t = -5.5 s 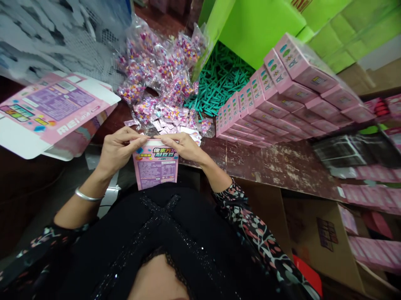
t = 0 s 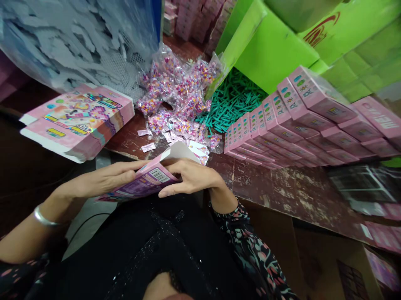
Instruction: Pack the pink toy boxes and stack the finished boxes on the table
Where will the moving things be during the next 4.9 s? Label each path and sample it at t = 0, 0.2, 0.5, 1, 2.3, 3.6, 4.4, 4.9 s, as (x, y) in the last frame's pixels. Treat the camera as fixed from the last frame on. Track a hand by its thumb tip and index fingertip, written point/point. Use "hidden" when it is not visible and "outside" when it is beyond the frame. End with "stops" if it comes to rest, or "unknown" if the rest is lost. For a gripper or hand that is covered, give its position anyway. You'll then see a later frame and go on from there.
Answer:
pink toy box: (143, 181) (143, 177) (145, 140) (157, 165) (159, 176) (130, 178) (129, 178) (138, 169)
white instruction card: hidden hidden hidden hidden hidden (195, 155) (196, 155) (163, 147)
left hand: (146, 173)/(156, 168) (145, 173)/(150, 168) (129, 132)/(121, 131) (138, 133)/(142, 145) (154, 169)/(158, 154) (139, 166)/(129, 163) (137, 167)/(129, 164) (148, 156)/(142, 153)

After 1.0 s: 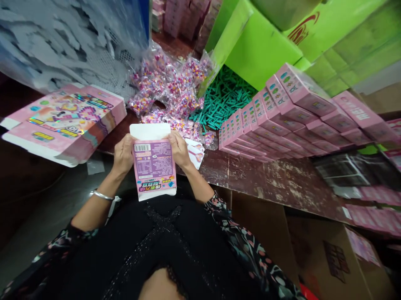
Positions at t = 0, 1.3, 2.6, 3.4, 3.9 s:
pink toy box: (154, 165) (156, 175) (127, 179) (126, 179) (135, 170)
white instruction card: hidden hidden (191, 153) (192, 153) (159, 146)
left hand: (132, 134)/(137, 146) (151, 169)/(154, 154) (135, 166)/(125, 164) (133, 167)/(125, 165) (144, 156)/(137, 153)
right hand: (167, 132)/(162, 143) (164, 158)/(153, 152) (191, 166)/(193, 159) (195, 160)/(197, 160) (164, 147)/(167, 152)

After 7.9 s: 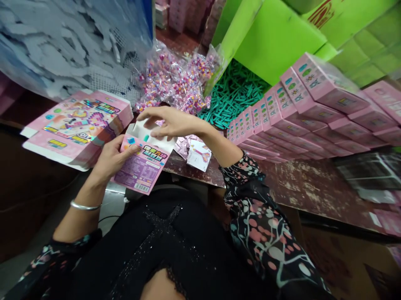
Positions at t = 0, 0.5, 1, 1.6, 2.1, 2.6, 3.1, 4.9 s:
pink toy box: (143, 163) (139, 159) (135, 156) (149, 157) (157, 168) (163, 177) (161, 182) outside
white plastic pegboard: hidden (136, 96) (155, 70) (141, 126) hidden hidden hidden hidden
right hand: (148, 135)/(142, 127) (144, 107)/(138, 108) (149, 70)/(158, 86) (139, 130)/(154, 137) (166, 134)/(165, 128) (174, 152)/(176, 155) (161, 163)/(153, 155) (368, 117)/(387, 91)

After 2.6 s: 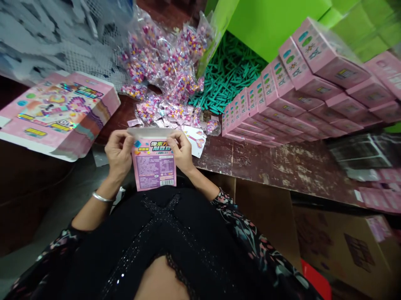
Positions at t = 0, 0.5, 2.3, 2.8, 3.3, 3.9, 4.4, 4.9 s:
pink toy box: (155, 163) (154, 168) outside outside outside (316, 28) stops
stack of flat pink boxes: (60, 114) (60, 114) hidden hidden (64, 115) (65, 119) (75, 118) (88, 136)
left hand: (134, 133)/(127, 141) (144, 145)/(141, 139) unknown
right hand: (165, 137)/(169, 141) (152, 149)/(144, 141) (369, 88)/(393, 56) outside (351, 81)/(388, 36) (231, 119)/(234, 104) (137, 145)/(139, 144) (107, 147)/(118, 143)

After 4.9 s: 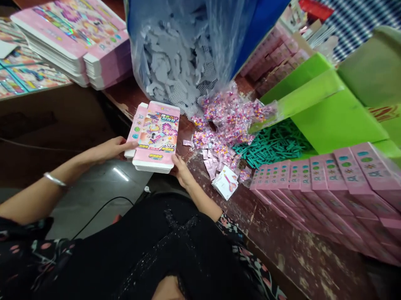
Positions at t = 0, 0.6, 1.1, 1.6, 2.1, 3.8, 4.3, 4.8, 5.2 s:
stack of flat pink boxes: (155, 136) (154, 140) (159, 148) (192, 173) hidden (204, 160) (204, 152) (147, 176) (158, 139)
left hand: (140, 145)/(133, 147) (143, 133)/(135, 133) (146, 151)/(144, 141) (175, 172)/(172, 159) (187, 94)/(172, 111) (123, 212)/(122, 208) (134, 128)/(147, 161) (149, 144)/(149, 150) (161, 126)/(158, 129)
right hand: (168, 153)/(168, 150) (160, 158)/(168, 149) (172, 164)/(181, 148) (211, 174)/(206, 165) unknown

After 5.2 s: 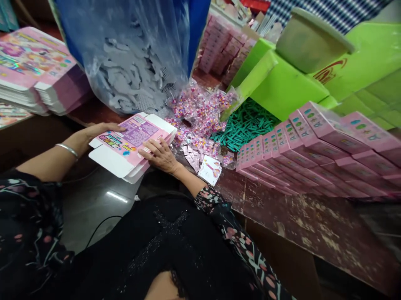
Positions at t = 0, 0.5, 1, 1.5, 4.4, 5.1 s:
stack of flat pink boxes: (133, 148) (126, 133) (120, 135) (127, 132) (131, 132) (131, 132)
pink toy box: hidden hidden hidden hidden (180, 166) (175, 179)
left hand: (131, 134)/(132, 139) (126, 122)/(125, 119) (121, 123)/(114, 127) (144, 131)/(132, 123) unknown
right hand: (149, 157)/(135, 153) (139, 147)/(123, 141) (137, 151)/(123, 139) (147, 152)/(141, 140) (195, 153)/(194, 141) (176, 160)/(179, 159)

